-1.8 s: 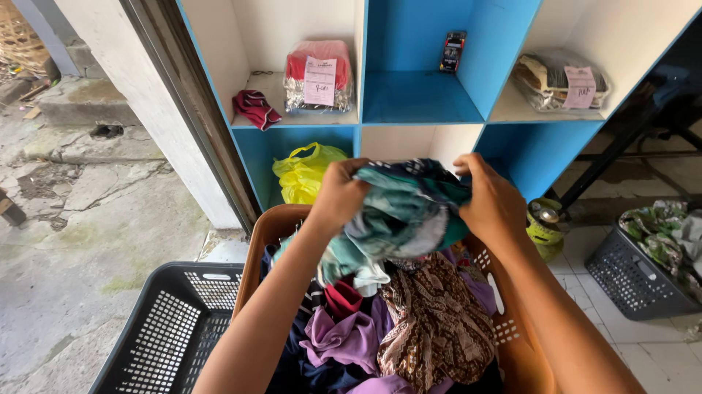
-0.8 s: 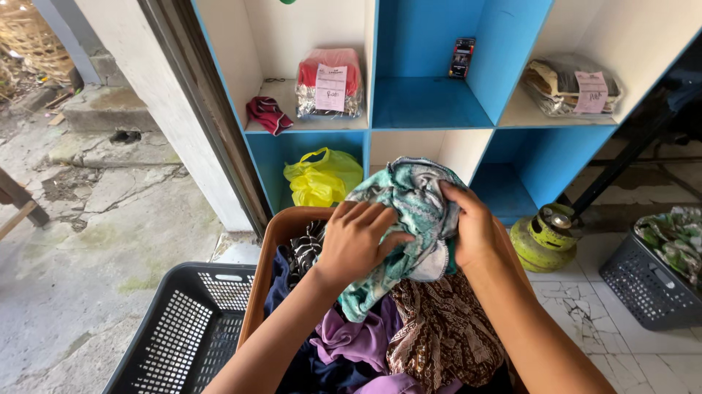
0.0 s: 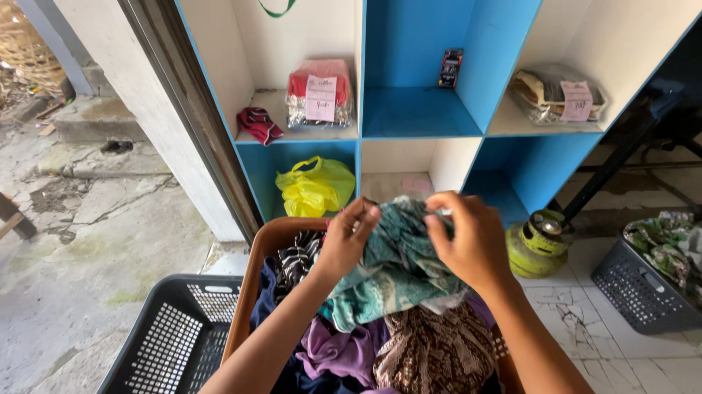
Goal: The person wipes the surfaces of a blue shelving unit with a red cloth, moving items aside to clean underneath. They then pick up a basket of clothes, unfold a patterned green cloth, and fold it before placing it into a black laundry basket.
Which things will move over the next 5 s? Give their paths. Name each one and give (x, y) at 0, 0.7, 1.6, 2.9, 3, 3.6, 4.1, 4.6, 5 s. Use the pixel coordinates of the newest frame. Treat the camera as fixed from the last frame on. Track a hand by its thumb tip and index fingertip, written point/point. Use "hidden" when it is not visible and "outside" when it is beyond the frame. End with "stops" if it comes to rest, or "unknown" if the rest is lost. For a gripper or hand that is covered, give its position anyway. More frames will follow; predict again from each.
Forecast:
green patterned cloth: (395, 260) (397, 241) (386, 264) (363, 216) (361, 211) (358, 227) (394, 204) (390, 237) (383, 241)
left hand: (373, 213)/(372, 223) (346, 212)/(349, 223) (385, 204)/(379, 200) (333, 155)/(358, 158) (319, 142)/(344, 147) (319, 137)/(345, 150) (380, 189)/(371, 156) (319, 205)/(315, 205) (344, 188)/(347, 180)
right hand: (432, 219)/(439, 200) (463, 193)/(458, 192) (416, 225)/(435, 191) (390, 233)/(400, 217) (408, 231)/(407, 215) (378, 228)/(382, 177) (407, 168)/(416, 166) (476, 212)/(476, 211) (408, 214)/(404, 187)

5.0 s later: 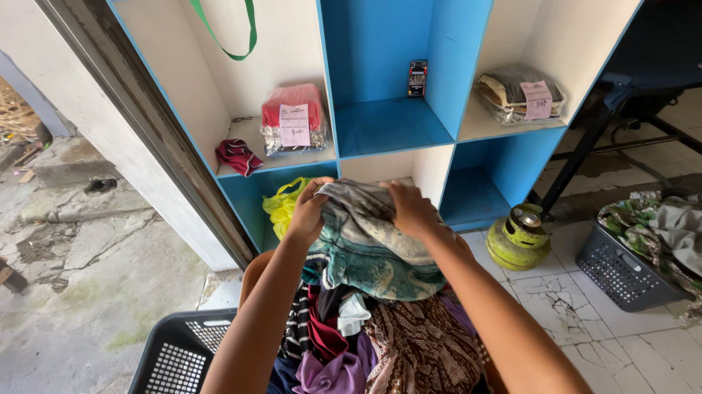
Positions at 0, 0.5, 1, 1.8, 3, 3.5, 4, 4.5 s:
green patterned cloth: (371, 243) (366, 229) (383, 199) (346, 211) (325, 228) (321, 253) (368, 225) (390, 152)
left hand: (327, 194)/(329, 186) (370, 216)/(351, 201) (328, 232)/(324, 215) (299, 164)/(301, 176) (195, 216)/(211, 207) (222, 195)/(231, 196) (327, 224)/(316, 204) (291, 157)/(284, 124)
right hand: (393, 213)/(387, 188) (369, 152)/(366, 157) (428, 117)/(420, 122) (348, 241)/(352, 199) (441, 236)/(439, 228) (350, 273)/(352, 251) (381, 159)/(385, 148) (477, 137)/(492, 105)

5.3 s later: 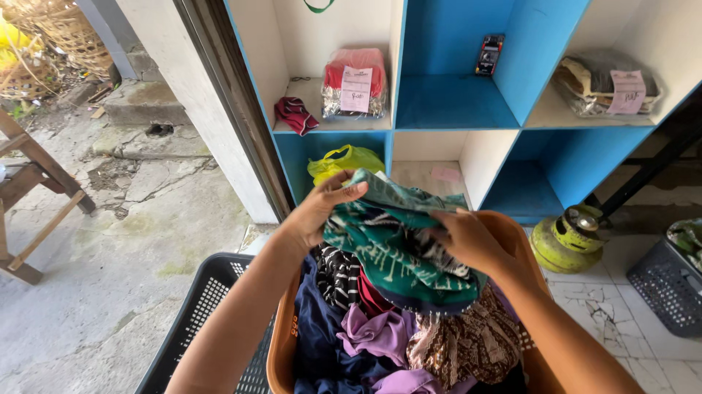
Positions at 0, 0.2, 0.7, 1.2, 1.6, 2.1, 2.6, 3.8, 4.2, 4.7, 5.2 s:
green patterned cloth: (397, 241) (397, 241) (426, 223) (407, 245) (402, 216) (436, 200) (401, 212) (391, 161) (396, 216) (393, 207) (395, 214)
left hand: (361, 182)/(370, 175) (340, 178)/(314, 152) (369, 213)/(362, 200) (361, 187)/(381, 195) (351, 166)/(339, 163) (408, 174)/(400, 166) (364, 137)/(375, 130) (301, 109)/(302, 115) (421, 175)/(400, 160) (365, 130)/(383, 141) (401, 162)/(392, 135)
right hand: (422, 233)/(424, 208) (435, 213)/(435, 205) (490, 151)/(488, 167) (394, 249)/(407, 229) (455, 165)/(458, 163) (488, 109)/(484, 124) (416, 141)/(421, 136) (569, 48)/(551, 85) (446, 123)/(445, 128) (437, 230)/(439, 210) (438, 170)/(442, 168)

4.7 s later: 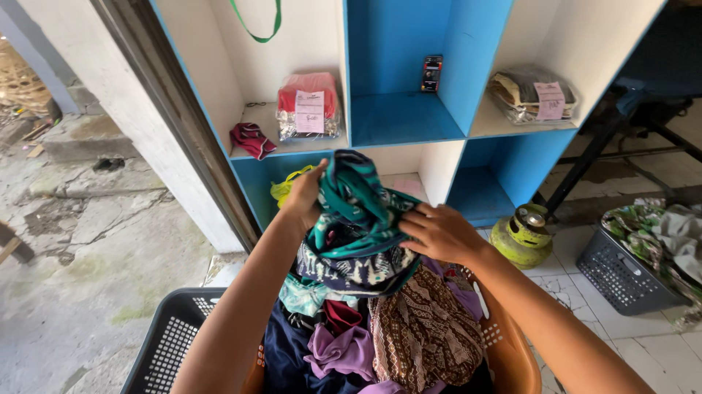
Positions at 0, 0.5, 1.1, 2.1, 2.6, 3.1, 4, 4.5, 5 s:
green patterned cloth: (356, 228) (358, 234) (360, 239) (377, 236) (371, 228) (390, 231) (399, 211) (348, 204) (369, 178)
left hand: (324, 159)/(342, 167) (360, 185)/(349, 161) (369, 154)/(369, 163) (340, 186)/(349, 193) (342, 155)/(352, 156) (356, 237)/(342, 203) (373, 190)/(362, 182) (248, 113)/(259, 119) (170, 109)/(180, 123)
right hand: (399, 245)/(399, 226) (392, 189)/(396, 187) (374, 190)/(383, 173) (398, 265)/(387, 260) (367, 237)/(370, 229) (404, 154)/(408, 166) (445, 123)/(442, 130) (409, 243)/(423, 229) (569, 92)/(595, 77)

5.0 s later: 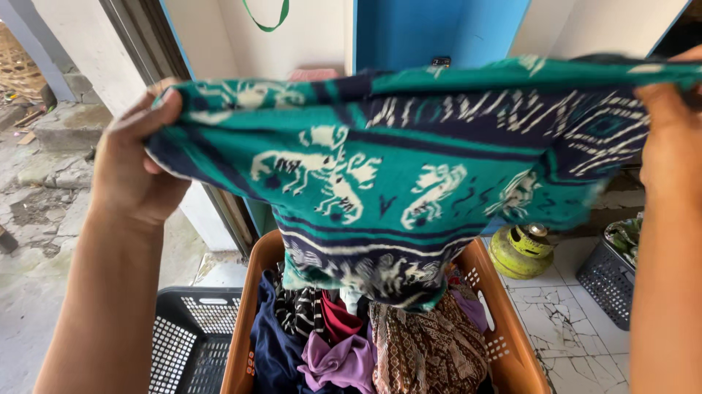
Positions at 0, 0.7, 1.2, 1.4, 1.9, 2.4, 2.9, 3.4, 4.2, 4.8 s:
green patterned cloth: (384, 175) (366, 233) (370, 216) (373, 221) (365, 226) (369, 222) (352, 188) (367, 123) (355, 137) (352, 278)
left hand: (179, 91)/(189, 108) (322, 176)/(289, 170) (374, 216)/(369, 207) (379, 250)/(369, 219) (341, 250)/(340, 235) (315, 213)/(327, 192) (248, 165)/(246, 151) (238, 74)/(241, 59) (219, 91)/(216, 80) (228, 355)/(247, 329)
right hand: (603, 94)/(634, 79) (394, 274)/(380, 244) (382, 234)/(394, 219) (390, 257)/(396, 232) (396, 250)/(404, 239) (415, 202)/(416, 202) (448, 166)/(455, 142) (495, 69)/(506, 55) (506, 85)/(512, 83) (507, 321)/(480, 314)

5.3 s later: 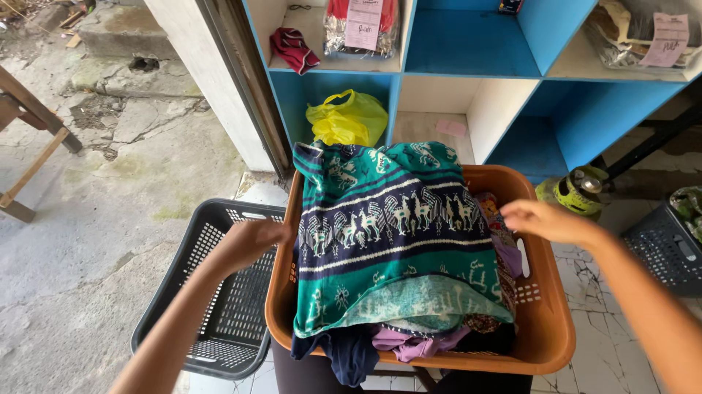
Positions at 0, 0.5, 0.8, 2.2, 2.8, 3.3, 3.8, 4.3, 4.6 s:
green patterned cloth: (393, 235) (391, 218) (397, 141) (213, 224) (197, 290) (225, 292) stops
left hand: (286, 236)/(288, 232) (283, 156)/(280, 164) (224, 101)/(220, 79) (126, 177)/(98, 157) (161, 265)/(139, 269) (207, 211)/(181, 206) (343, 189)/(330, 163) (423, 218)/(425, 186) (402, 212)/(402, 182)
right hand: (507, 223)/(502, 215) (480, 144)/(479, 145) (597, 65)/(602, 46) (221, 188)/(223, 175) (204, 226)/(214, 211) (237, 219)/(236, 196) (351, 167)/(352, 139) (477, 201)/(479, 187) (483, 215)/(480, 197)

